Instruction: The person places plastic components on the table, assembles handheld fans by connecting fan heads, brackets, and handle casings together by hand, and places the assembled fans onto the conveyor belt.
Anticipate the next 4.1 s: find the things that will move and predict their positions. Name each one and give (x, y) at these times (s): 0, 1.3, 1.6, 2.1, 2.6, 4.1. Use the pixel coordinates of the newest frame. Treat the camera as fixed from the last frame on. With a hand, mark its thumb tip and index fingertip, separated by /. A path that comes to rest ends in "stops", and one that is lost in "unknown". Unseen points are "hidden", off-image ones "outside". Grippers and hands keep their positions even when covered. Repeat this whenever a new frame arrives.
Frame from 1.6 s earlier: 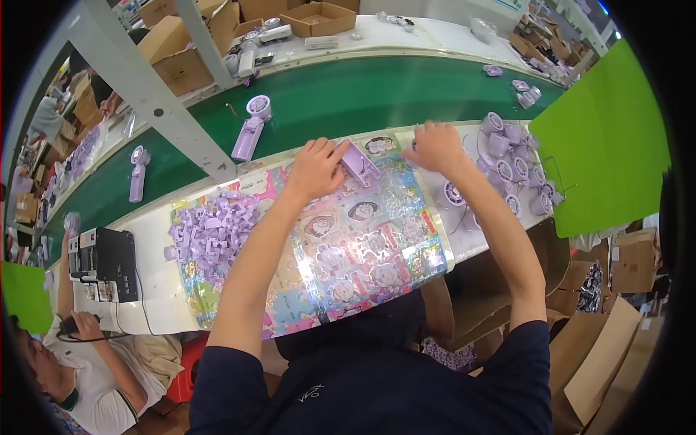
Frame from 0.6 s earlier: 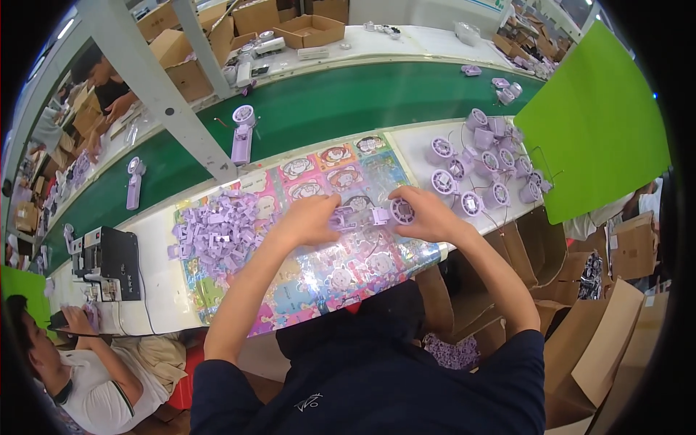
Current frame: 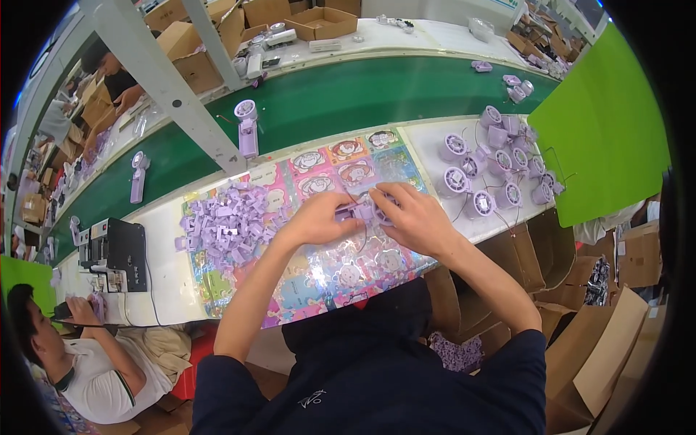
purple handle casing: (347, 214) (301, 116) (241, 134) stops
purple round fan head: (381, 209) (299, 87) (241, 108) stops
left hand: (359, 226)/(359, 209) (306, 105)/(290, 106) (343, 127)/(331, 109) (369, 196)/(365, 172) (322, 248)/(316, 226) (320, 241)/(316, 228)
right hand: (388, 225)/(374, 193) (397, 212)/(405, 215) (404, 205)/(412, 209) (405, 205)/(415, 210) (412, 197)/(421, 204) (415, 305)/(422, 307)

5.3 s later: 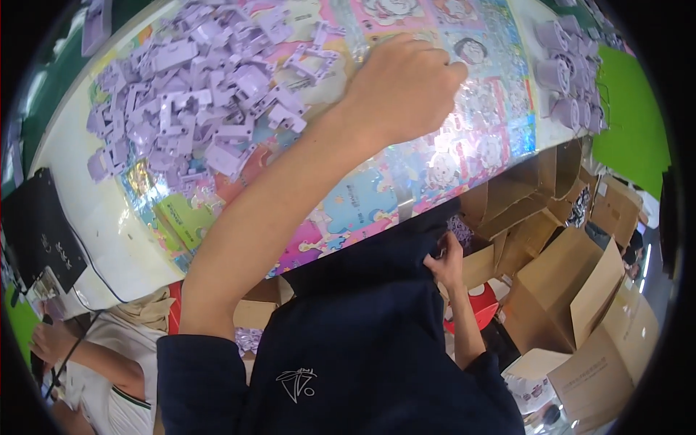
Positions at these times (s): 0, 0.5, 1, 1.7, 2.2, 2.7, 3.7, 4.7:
left hand: (449, 89)/(442, 84) (440, 92)/(440, 87) (470, 84)/(441, 8) (510, 196)/(498, 156) (572, 270)/(554, 236) (567, 254)/(530, 219) (561, 218)/(535, 209) unknown
right hand: (423, 253)/(439, 245) (434, 248)/(446, 234) outside outside outside outside outside outside

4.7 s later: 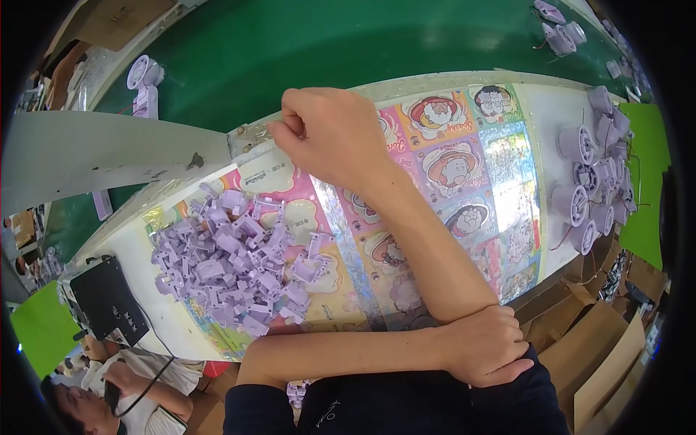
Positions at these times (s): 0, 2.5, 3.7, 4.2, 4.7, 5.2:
right hand: (285, 123)/(304, 129) (284, 124)/(303, 128) (278, 125)/(307, 129) (381, 49)/(379, 79) (379, 68)/(378, 78) (373, 78)/(373, 78)

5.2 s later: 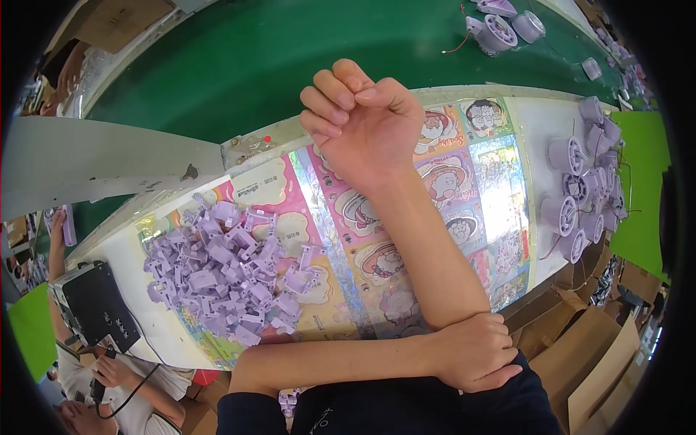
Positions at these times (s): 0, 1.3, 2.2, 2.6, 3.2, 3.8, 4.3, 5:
purple handle casing: hidden outside outside outside outside outside (471, 68) (426, 187)
purple handle casing: (495, 7) (495, 7) (495, 7) (495, 7) (495, 7) outside (518, 99) (458, 208)
purple round fan head: (495, 35) (495, 35) (495, 35) (495, 35) (495, 35) (495, 35) (495, 35) (388, 27)
left hand: (508, 373)/(495, 361) (509, 371)/(493, 361) (506, 367)/(493, 357) (502, 368)/(488, 358) outside outside (437, 87)/(424, 68) (386, 51)/(368, 13)
right hand: (366, 93)/(366, 93) (382, 68)/(376, 99) (363, 73)/(367, 99) (255, 161)/(279, 164) (242, 165)/(249, 161) (238, 180)/(240, 164) (239, 183)/(240, 167) (220, 217)/(209, 191)

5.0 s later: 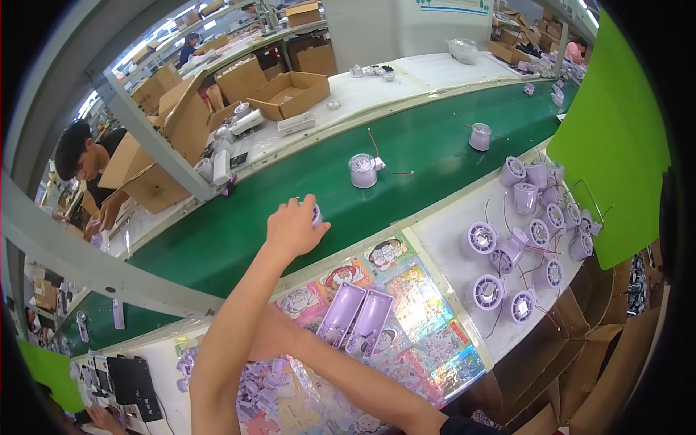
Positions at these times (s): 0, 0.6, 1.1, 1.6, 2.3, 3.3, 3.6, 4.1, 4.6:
purple handle casing: (340, 314) (340, 314) (340, 314) (340, 314) (340, 314) (340, 314) (340, 314) (340, 314) (335, 330)
purple round fan head: (312, 215) outside outside (309, 434) outside (388, 387) (397, 385) (394, 383) (407, 405)
purple round fan head: (363, 171) (363, 171) (363, 171) (363, 171) (363, 171) (363, 171) (387, 205) (445, 270) (445, 270)
small purple bracket: hidden hidden (341, 383) (331, 400) (349, 413) (400, 359) (405, 358) (408, 352) (401, 369)
left hand: (324, 226)/(309, 201) outside/(313, 427) (337, 420)/(314, 399) (339, 420)/(310, 400) (345, 422)/(337, 411) (305, 204)/(299, 168) (381, 222)/(377, 187) (336, 285)/(366, 273) (314, 337)/(330, 324)
right hand: (233, 338)/(227, 322) (252, 316)/(256, 312) (337, 373)/(333, 368) (335, 403)/(328, 398) (353, 419)/(344, 402) (412, 351)/(410, 348) (410, 353)/(410, 350) (409, 357)/(422, 338) (413, 403)/(401, 382)

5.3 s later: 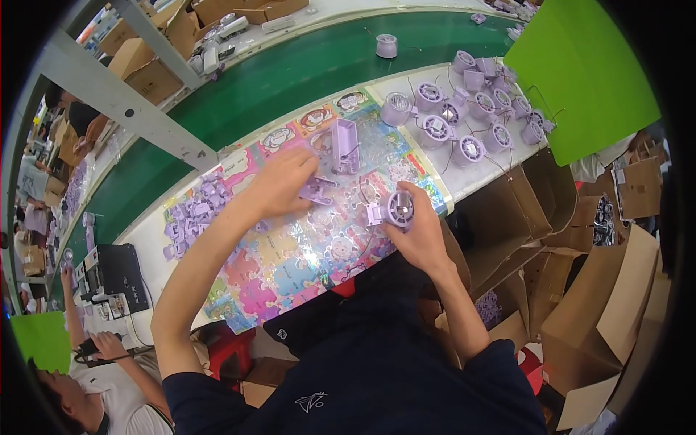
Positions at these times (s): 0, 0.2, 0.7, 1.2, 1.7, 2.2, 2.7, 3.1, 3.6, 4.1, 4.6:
purple handle casing: (315, 190) (330, 206) (321, 222) (325, 218) (328, 218) (295, 169) (234, 121) (236, 117) (215, 119) stops
purple round fan head: (399, 208) (389, 205) (366, 218) (370, 213) (376, 212) (342, 150) (239, 87) (237, 86) (223, 85) stops
purple round fan head: (386, 46) (386, 46) (386, 46) (386, 46) (386, 46) (386, 46) (386, 46) (386, 46) (386, 46) (386, 46) (328, 61)
small purple bracket: (374, 214) (361, 213) (338, 224) (346, 217) (352, 216) (315, 162) (236, 103) (237, 102) (222, 99) stops
left hand: (306, 197)/(312, 173) (323, 225)/(323, 192) (339, 239)/(341, 213) (342, 230)/(346, 213) (340, 224)/(343, 205) (308, 168)/(308, 155) (236, 104)/(229, 112) (226, 107)/(210, 116) (273, 179)/(272, 154) (387, 153)/(391, 125) (328, 75)/(334, 52)
right hand: (386, 225)/(398, 185) (378, 222)/(391, 178) (363, 230)/(367, 185) (369, 231)/(366, 184) (371, 222)/(368, 180) (369, 183)/(380, 150) (376, 176)/(382, 167) (381, 175)/(387, 167) (381, 174)/(387, 167) (380, 180)/(390, 163) (380, 177)/(381, 165)

